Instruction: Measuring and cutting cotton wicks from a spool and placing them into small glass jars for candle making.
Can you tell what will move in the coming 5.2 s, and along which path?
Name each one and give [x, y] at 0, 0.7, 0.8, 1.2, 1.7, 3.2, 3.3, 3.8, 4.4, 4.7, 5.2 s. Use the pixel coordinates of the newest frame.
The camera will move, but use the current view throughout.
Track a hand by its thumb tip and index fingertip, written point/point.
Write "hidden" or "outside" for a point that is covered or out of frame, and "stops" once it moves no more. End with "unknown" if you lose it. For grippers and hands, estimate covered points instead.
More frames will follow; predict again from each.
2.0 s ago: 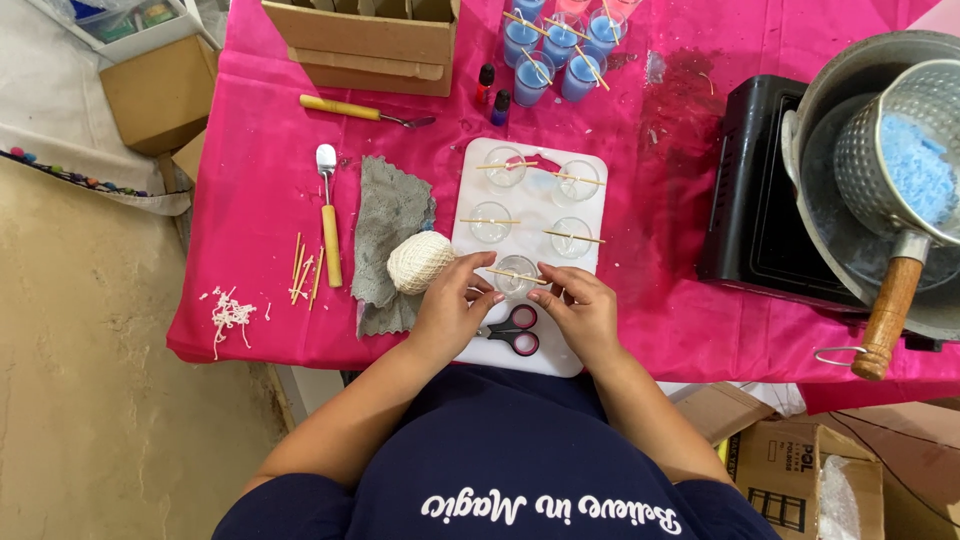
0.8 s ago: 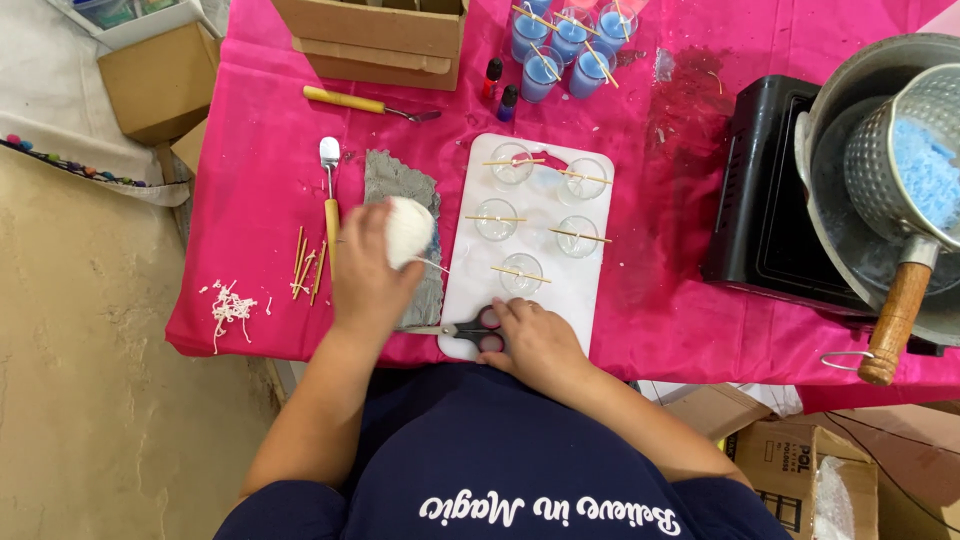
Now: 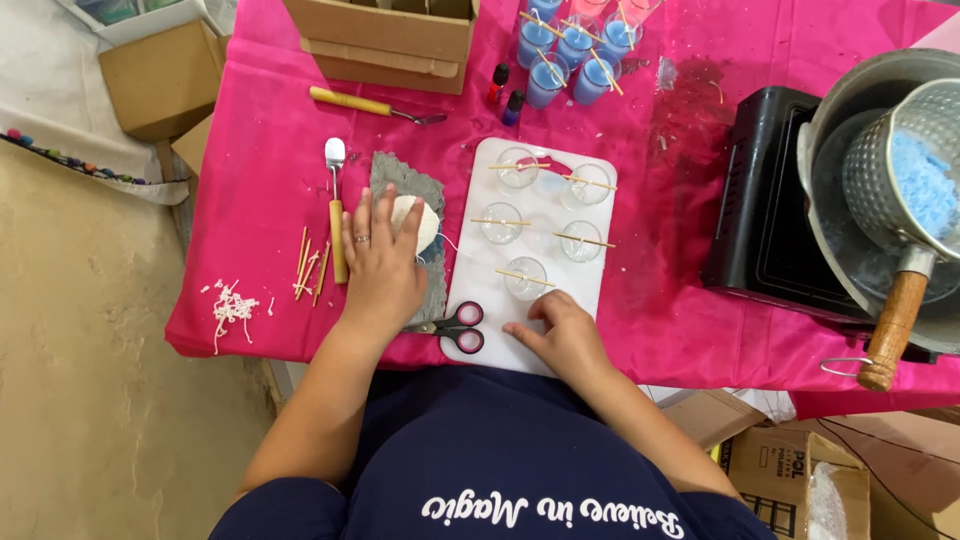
ball of white cotton wick: [411, 224] [434, 249] [433, 248] [429, 248] [423, 253] [335, 254] [321, 255] [366, 258] [352, 311] [457, 334] [388, 392]
left hand: [407, 268]/[419, 204] [440, 276]/[452, 224] [441, 274]/[454, 224] [445, 276]/[461, 253] [429, 347]/[431, 318] [288, 277]/[329, 219] [278, 287]/[312, 221] [349, 272]/[379, 261] [330, 355]/[351, 261] [461, 375]/[459, 297] [373, 410]/[415, 340]
right hand: [513, 328]/[533, 317] [513, 317]/[535, 268] [517, 321]/[540, 267] [549, 317]/[563, 281] [577, 366]/[602, 286] [490, 331]/[476, 347] [473, 351]/[462, 362] [638, 313]/[616, 305] [501, 380]/[494, 384] [500, 336]/[499, 341] [442, 331]/[441, 343]

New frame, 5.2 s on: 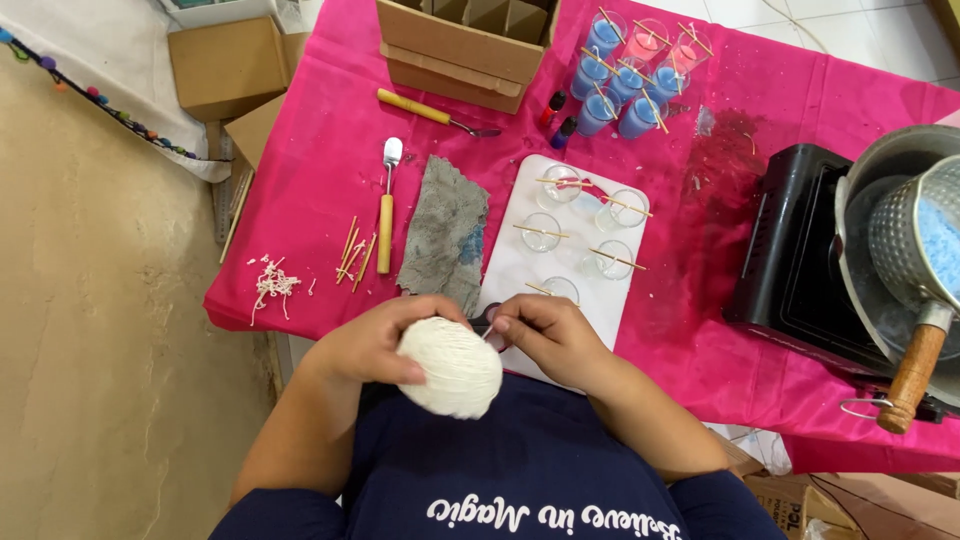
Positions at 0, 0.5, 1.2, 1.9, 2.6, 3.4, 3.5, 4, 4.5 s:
ball of white cotton wick: [449, 368] [323, 244] [294, 229] [283, 237] stops
black and pink scissors: [483, 321] [483, 321] [483, 321] [483, 321] [483, 321] [483, 321] [483, 321] [430, 311] [388, 283]
gray rag: [446, 240] [446, 240] [446, 240] [439, 234] [364, 188] [346, 177] [345, 177] [334, 170] [336, 172]
left hand: [426, 386]/[465, 328] [347, 270]/[303, 228] [337, 266]/[286, 214] [426, 243]/[409, 207] [346, 184]/[334, 144] [317, 163]/[301, 140] [313, 157]/[298, 133] [349, 200]/[349, 183] [373, 217]/[374, 200]
right hand: [494, 322]/[490, 334] [342, 264]/[330, 217] [351, 229]/[353, 180] [433, 240]/[465, 197] [381, 227]/[404, 172] [373, 250]/[366, 208] [396, 305]/[396, 275] [407, 296]/[413, 275] [391, 247]/[408, 215]

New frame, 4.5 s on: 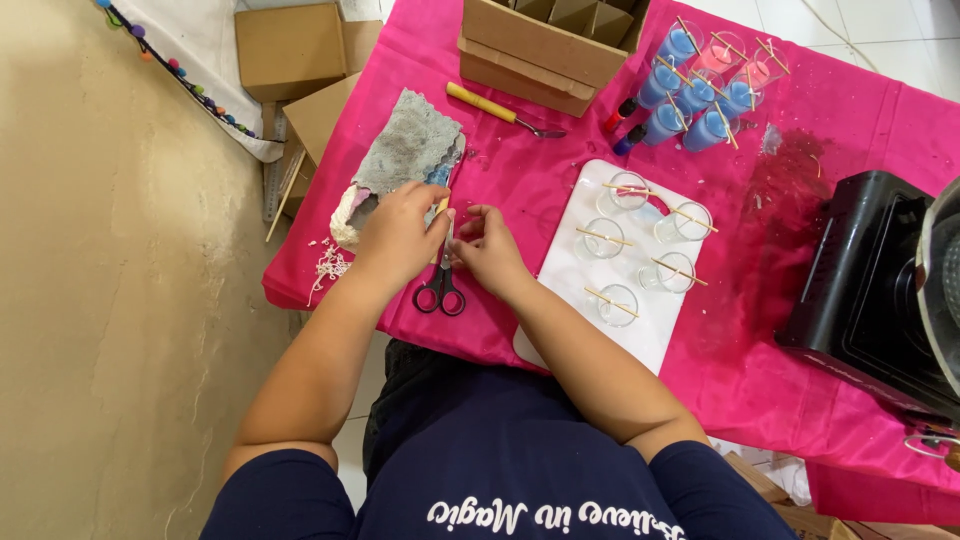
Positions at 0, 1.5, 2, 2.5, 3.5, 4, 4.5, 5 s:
black and pink scissors: [441, 279] [472, 291] stops
white cutting board: [615, 272] [615, 272] [615, 272] [617, 284] [606, 272] [579, 258] [556, 245] [544, 235]
small glass jar with wick and stick: [615, 305] [615, 305] [615, 305] [614, 305] [599, 291] [570, 278] [545, 264] [532, 252]
small glass jar with wick and stick: [602, 237] [602, 237] [602, 237] [603, 239] [589, 225] [558, 212] [534, 198] [519, 187]
small glass jar with wick and stick: [672, 272] [672, 272] [672, 272] [677, 273] [664, 261] [634, 245] [608, 231] [594, 219]
small glass jar with wick and stick: [626, 192] [626, 192] [626, 192] [629, 192] [617, 179] [586, 164] [561, 152] [547, 141]
small glass jar with wick and stick: [690, 222] [690, 222] [690, 222] [696, 222] [683, 212] [653, 194] [628, 180] [614, 169]
yellow-handled metal tool: [504, 112] [434, 190] [437, 207] [435, 221] stops
left hand: [446, 214]/[448, 196] [446, 211]/[431, 219] [487, 245]/[481, 212] [553, 274]/[548, 248] [551, 259]/[546, 229] [524, 249]/[517, 219] [505, 235]/[497, 205] [493, 227]/[485, 196]
right hand: [451, 244]/[469, 213] [425, 213]/[441, 189] [494, 290]/[527, 210] [678, 332]/[711, 301] [660, 330]/[688, 298] [638, 317]/[662, 283] [616, 304]/[639, 268] [599, 299]/[620, 259]

